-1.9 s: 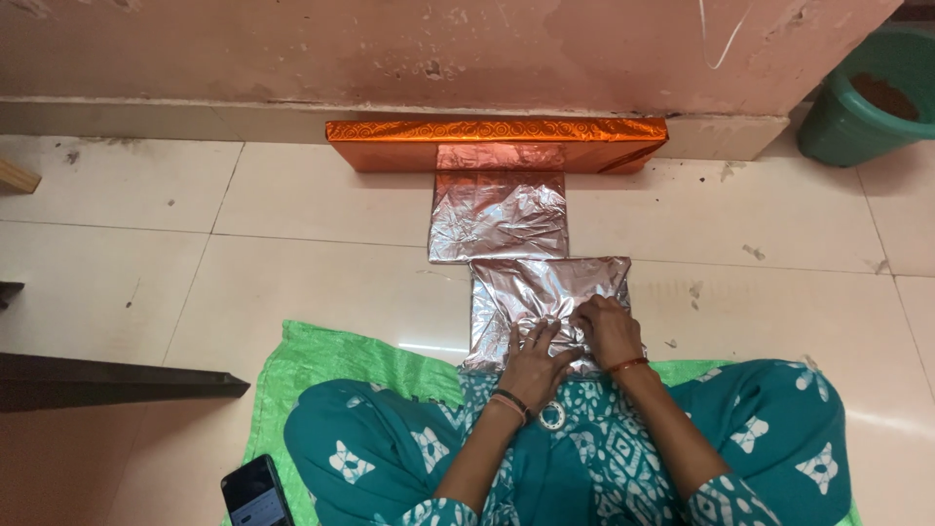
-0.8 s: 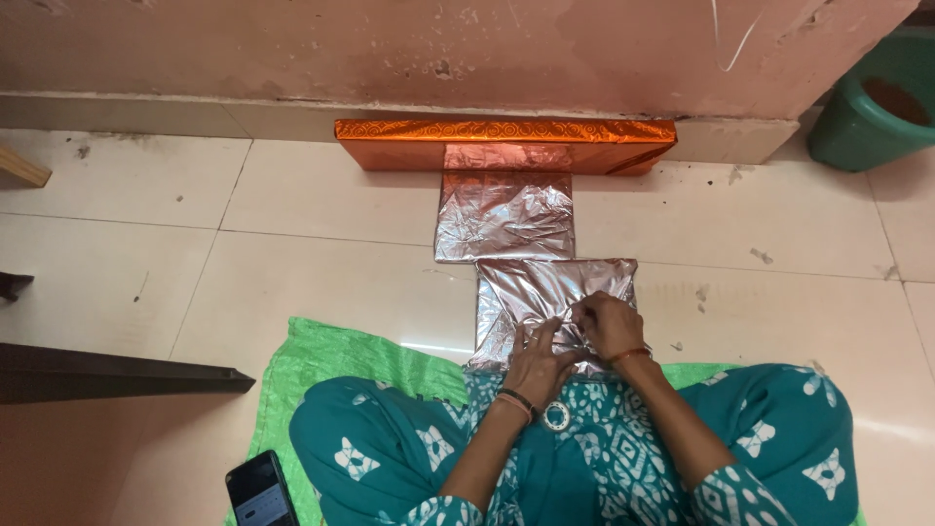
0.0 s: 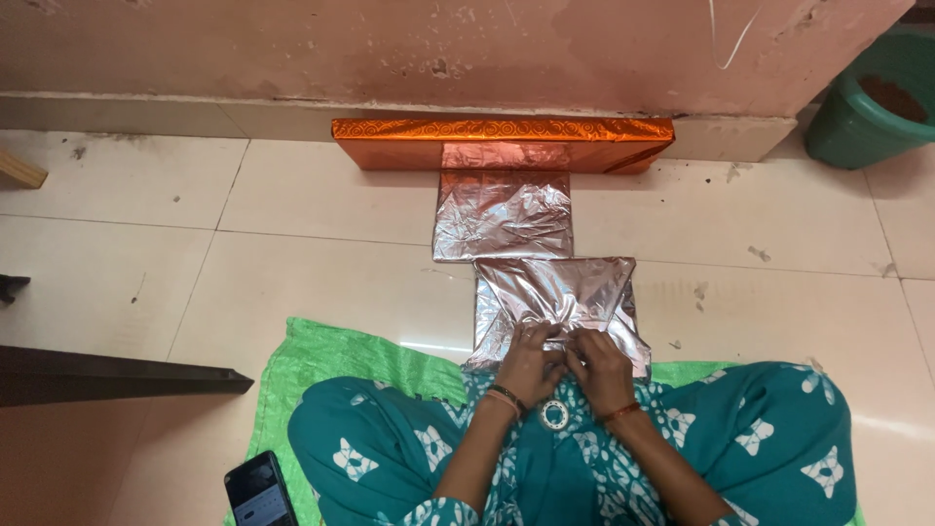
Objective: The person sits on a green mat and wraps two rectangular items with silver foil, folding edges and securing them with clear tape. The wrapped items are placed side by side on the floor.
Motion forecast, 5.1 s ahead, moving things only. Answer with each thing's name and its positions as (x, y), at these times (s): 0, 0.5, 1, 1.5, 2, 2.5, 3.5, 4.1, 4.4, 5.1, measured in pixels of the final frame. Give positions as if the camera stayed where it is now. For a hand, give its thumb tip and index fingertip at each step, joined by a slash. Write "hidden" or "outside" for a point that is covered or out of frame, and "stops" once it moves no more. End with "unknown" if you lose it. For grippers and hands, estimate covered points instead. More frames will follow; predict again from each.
left hand: (562, 370)/(565, 360) (555, 368)/(558, 360) (558, 349)/(564, 336) (543, 344)/(535, 338) (575, 388)/(575, 339) (577, 396)/(574, 343) (525, 348)/(508, 297) (519, 344)/(501, 295) (541, 340)/(519, 294) (526, 326)/(527, 311)
right hand: (568, 350)/(572, 341) (570, 356)/(571, 343) (569, 365)/(566, 350) (582, 383)/(571, 356) (603, 352)/(594, 345) (596, 267)/(597, 264) (561, 319)/(561, 316) (553, 351)/(550, 341) (554, 364)/(547, 347) (573, 366)/(565, 351)

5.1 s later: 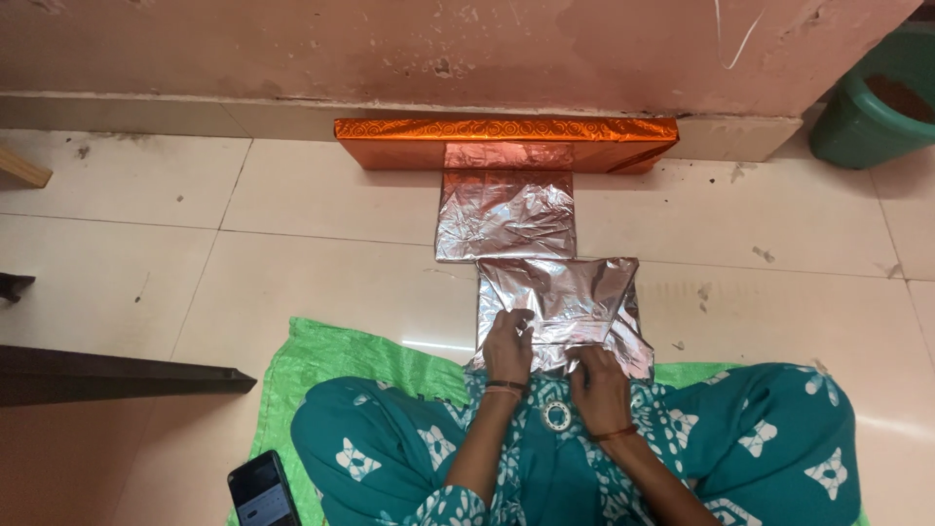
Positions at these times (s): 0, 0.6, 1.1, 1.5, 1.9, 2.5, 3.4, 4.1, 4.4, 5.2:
silver foil-wrapped package: (560, 316) (560, 318) (558, 315) (557, 313) (558, 315) (561, 314) (560, 314) (565, 317) (579, 313) (611, 224)
left hand: (530, 328)/(531, 313) (543, 341)/(536, 333) (540, 340)/(535, 331) (541, 338)/(535, 329) (539, 340)/(535, 330) (535, 333)/(531, 328) (499, 331)/(458, 316) (501, 323)/(500, 333) (504, 322)/(506, 345) (464, 247)/(469, 251)
right hand: (577, 369)/(569, 353) (551, 305)/(553, 291) (571, 277)/(572, 276) (574, 339)/(583, 336) (585, 369)/(574, 350) (572, 385)/(578, 331) (621, 352)/(652, 322) (608, 388)/(650, 310) (615, 369)/(587, 317) (639, 248)/(647, 242)

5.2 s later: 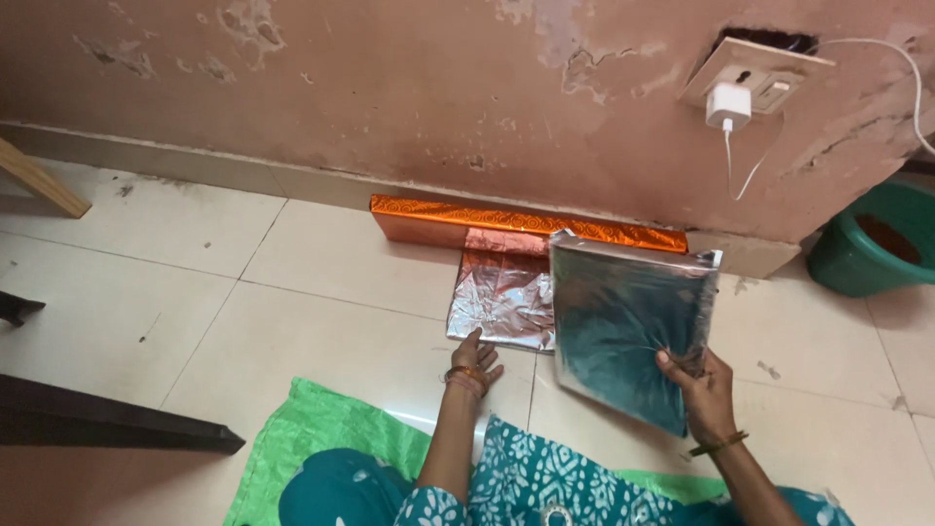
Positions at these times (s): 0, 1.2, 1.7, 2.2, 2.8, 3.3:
silver foil-wrapped package: (631, 329) (650, 254) (619, 256) (610, 254) stops
crinkled silver foil-wrapped package: (504, 298) (486, 253) (482, 234) (500, 221) stops
left hand: (483, 329)/(486, 333) (462, 227)/(440, 223) (445, 223)/(439, 215) (460, 203)/(451, 177) (475, 215)/(455, 172) (487, 223)/(463, 188)
right hand: (658, 357)/(665, 352) (676, 269)/(674, 263) (649, 263)/(649, 264) (634, 262)/(638, 266) (631, 257)/(650, 258) (630, 274)/(676, 262)

